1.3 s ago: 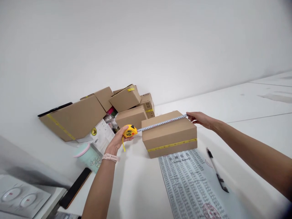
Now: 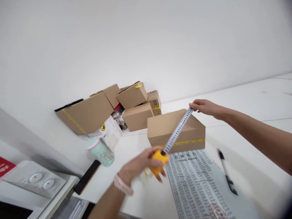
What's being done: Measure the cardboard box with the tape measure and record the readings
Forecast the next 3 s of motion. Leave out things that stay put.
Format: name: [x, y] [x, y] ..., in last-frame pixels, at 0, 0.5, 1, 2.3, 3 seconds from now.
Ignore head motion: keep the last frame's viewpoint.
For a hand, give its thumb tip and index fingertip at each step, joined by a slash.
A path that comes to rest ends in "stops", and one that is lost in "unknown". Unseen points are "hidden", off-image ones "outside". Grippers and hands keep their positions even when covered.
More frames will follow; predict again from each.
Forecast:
yellow tape measure: [159, 160] [190, 157] [192, 152] [143, 140] [214, 183]
cardboard box with yellow tape stripe: [176, 131] [176, 131] [176, 131] [180, 130] [178, 126]
left hand: [164, 160]/[167, 150] [185, 144]/[193, 149] [188, 138]/[193, 144] [145, 136]/[145, 132] [227, 185]/[205, 167]
right hand: [187, 106]/[191, 111] [174, 105]/[171, 108] [172, 107]/[171, 114] [193, 110]/[195, 109] [184, 105]/[180, 105]

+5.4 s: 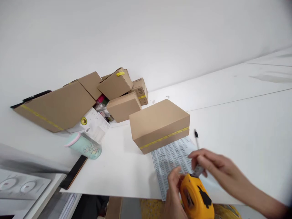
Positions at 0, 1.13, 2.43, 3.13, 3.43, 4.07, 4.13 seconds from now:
yellow tape measure: [196, 197] [155, 163] stops
black and white pen: [198, 144] hidden [206, 130] [204, 131] stops
left hand: outside/[178, 168] [212, 192]/[195, 161] [205, 179]/[195, 153] stops

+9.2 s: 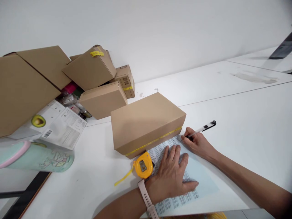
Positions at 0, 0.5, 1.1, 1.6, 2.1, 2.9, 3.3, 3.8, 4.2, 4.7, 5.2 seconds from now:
yellow tape measure: [143, 166] [143, 166] [143, 166] [152, 177] [121, 142] [92, 135] [94, 135] [163, 209] [179, 162] [182, 166] [109, 209]
black and white pen: [199, 130] [201, 130] [189, 160] stops
left hand: [199, 185]/[187, 155] [200, 186]/[188, 155] [188, 187]/[180, 167] [160, 187]/[151, 164] [123, 153]/[120, 134] [86, 132]/[95, 132] [88, 131]/[98, 130] outside/[160, 193] [182, 160]/[173, 153] [182, 162]/[174, 154] outside/[104, 185]
right hand: [182, 138]/[187, 140] [181, 138]/[188, 140] [195, 139]/[185, 136] [197, 145]/[188, 145] [181, 100]/[183, 111] [163, 102]/[167, 110] [162, 101]/[168, 111] [142, 96]/[150, 101] [131, 101]/[140, 102] [133, 104]/[140, 104] [177, 89]/[167, 91]

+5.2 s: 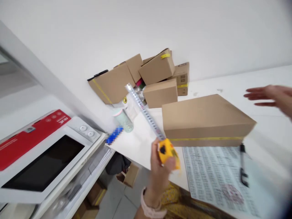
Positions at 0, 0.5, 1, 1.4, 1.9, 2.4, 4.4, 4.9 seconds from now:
yellow tape measure: [168, 153] [164, 115] [175, 127] [170, 115] [226, 161] [243, 168] hidden hidden
cardboard box with yellow tape stripe: [205, 122] [213, 109] [207, 111] [211, 110] [209, 106] [209, 108] [195, 114] [195, 114]
left hand: [177, 158]/[165, 142] [163, 106]/[165, 108] [182, 124]/[174, 120] [171, 107]/[169, 108] [238, 165]/[218, 145] [259, 167]/[233, 151] unknown
right hand: [264, 88]/[244, 91] [271, 68]/[249, 87] [256, 95]/[234, 105] [248, 73]/[245, 83] [237, 76]/[226, 82] [234, 83]/[210, 82] unknown

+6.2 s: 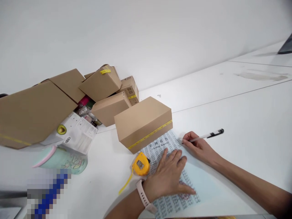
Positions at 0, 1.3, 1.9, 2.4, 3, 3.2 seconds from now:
black and white pen: [203, 136] [196, 139] stops
right hand: [182, 140]/[185, 143] [180, 144]/[187, 148] stops

